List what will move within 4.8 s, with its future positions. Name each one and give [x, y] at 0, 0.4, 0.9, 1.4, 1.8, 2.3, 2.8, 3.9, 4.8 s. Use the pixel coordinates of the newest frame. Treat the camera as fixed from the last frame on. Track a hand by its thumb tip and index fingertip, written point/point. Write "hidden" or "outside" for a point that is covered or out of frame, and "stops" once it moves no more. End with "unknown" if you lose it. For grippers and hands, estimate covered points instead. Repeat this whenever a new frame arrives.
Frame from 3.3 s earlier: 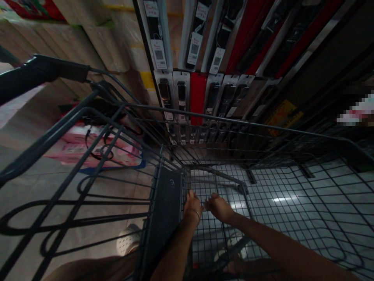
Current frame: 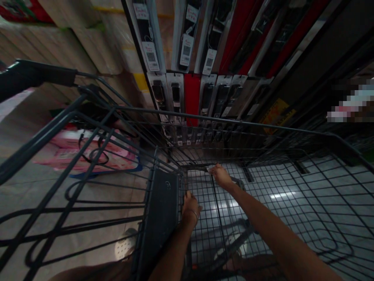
small white wipe: [210, 169] [209, 187] [209, 205] [213, 172] [212, 181] [206, 194] [220, 167] [213, 186] hidden
right hand: [215, 174]/[210, 175] [214, 191]/[208, 192] [214, 210]/[208, 211] [218, 177]/[212, 177] [214, 187]/[209, 186] [211, 199]/[204, 200] [220, 169]/[216, 171] [218, 194]/[212, 193] unknown

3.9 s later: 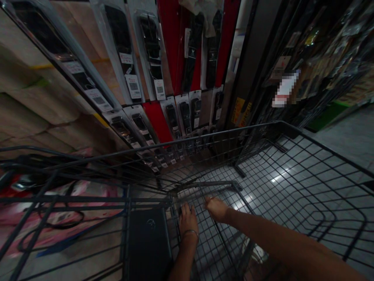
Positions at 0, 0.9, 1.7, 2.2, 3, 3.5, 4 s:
small white wipe: [206, 202] hidden hidden [204, 186] [205, 188] [207, 186] hidden

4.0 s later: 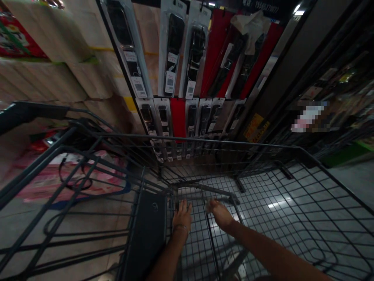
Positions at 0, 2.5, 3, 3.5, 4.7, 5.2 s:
small white wipe: hidden hidden [191, 226] [190, 257] [200, 257] [201, 236]
dark wire shopping cart: [209, 211] [209, 211] [209, 211] [203, 220] [202, 223] [197, 228]
left hand: [187, 218]/[190, 205] [178, 240]/[181, 244] [183, 242]/[182, 243] [182, 252]/[183, 253] [181, 259]/[184, 257] [179, 267]/[181, 267]

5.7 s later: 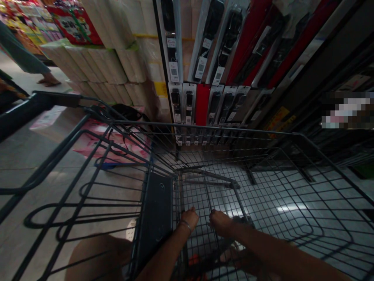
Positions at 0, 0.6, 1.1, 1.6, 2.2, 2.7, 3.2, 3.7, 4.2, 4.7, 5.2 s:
small white wipe: [212, 216] [215, 207] [218, 200] [203, 230] [229, 190] [224, 192] [217, 202] [205, 208] [206, 185] [204, 192] [201, 183]
dark wire shopping cart: [209, 197] [209, 201] [210, 202] [211, 205] stops
left hand: [193, 218]/[195, 220] [193, 226]/[195, 228] [191, 232]/[194, 234] stops
right hand: [212, 225]/[211, 224] [214, 241]/[211, 236] [221, 200]/[217, 203] [209, 233]/[204, 237] [232, 191]/[229, 187] [228, 198]/[222, 196] [219, 205]/[213, 205] [211, 211]/[204, 213] [212, 190]/[205, 187] [208, 196]/[201, 198] [199, 178]/[201, 183]

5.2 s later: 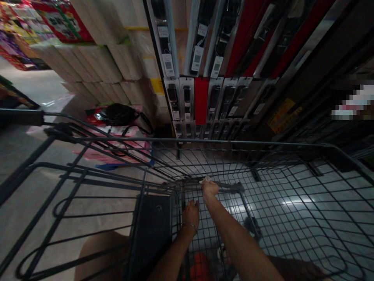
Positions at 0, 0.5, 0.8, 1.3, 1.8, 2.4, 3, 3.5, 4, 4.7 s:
small white wipe: [203, 182] [197, 179] [188, 184] [185, 192] [179, 183] [183, 184] [187, 185] [189, 200] [191, 184] hidden
left hand: [195, 207]/[197, 203] [193, 210]/[197, 203] [177, 193]/[179, 184] [174, 189]/[172, 184] [174, 186]/[172, 185] [179, 195]/[180, 197] stops
right hand: [201, 177]/[202, 182] [196, 178]/[197, 179] [188, 187]/[185, 185] [190, 197]/[185, 199] [181, 191]/[177, 190] [185, 210]/[180, 208] [189, 188]/[185, 188] [192, 204]/[189, 208] [195, 188]/[191, 187] unknown

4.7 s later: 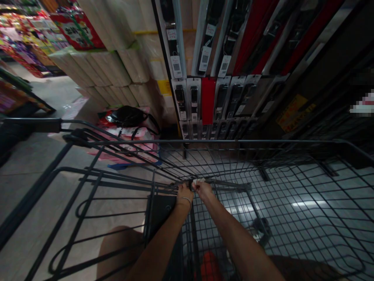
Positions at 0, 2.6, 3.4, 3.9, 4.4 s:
small white wipe: hidden [207, 180] [207, 177] [217, 180] [214, 177]
left hand: [188, 193]/[190, 195] [188, 171]/[190, 175] [188, 172]/[189, 174] [193, 179]/[190, 171] [197, 170]/[195, 170]

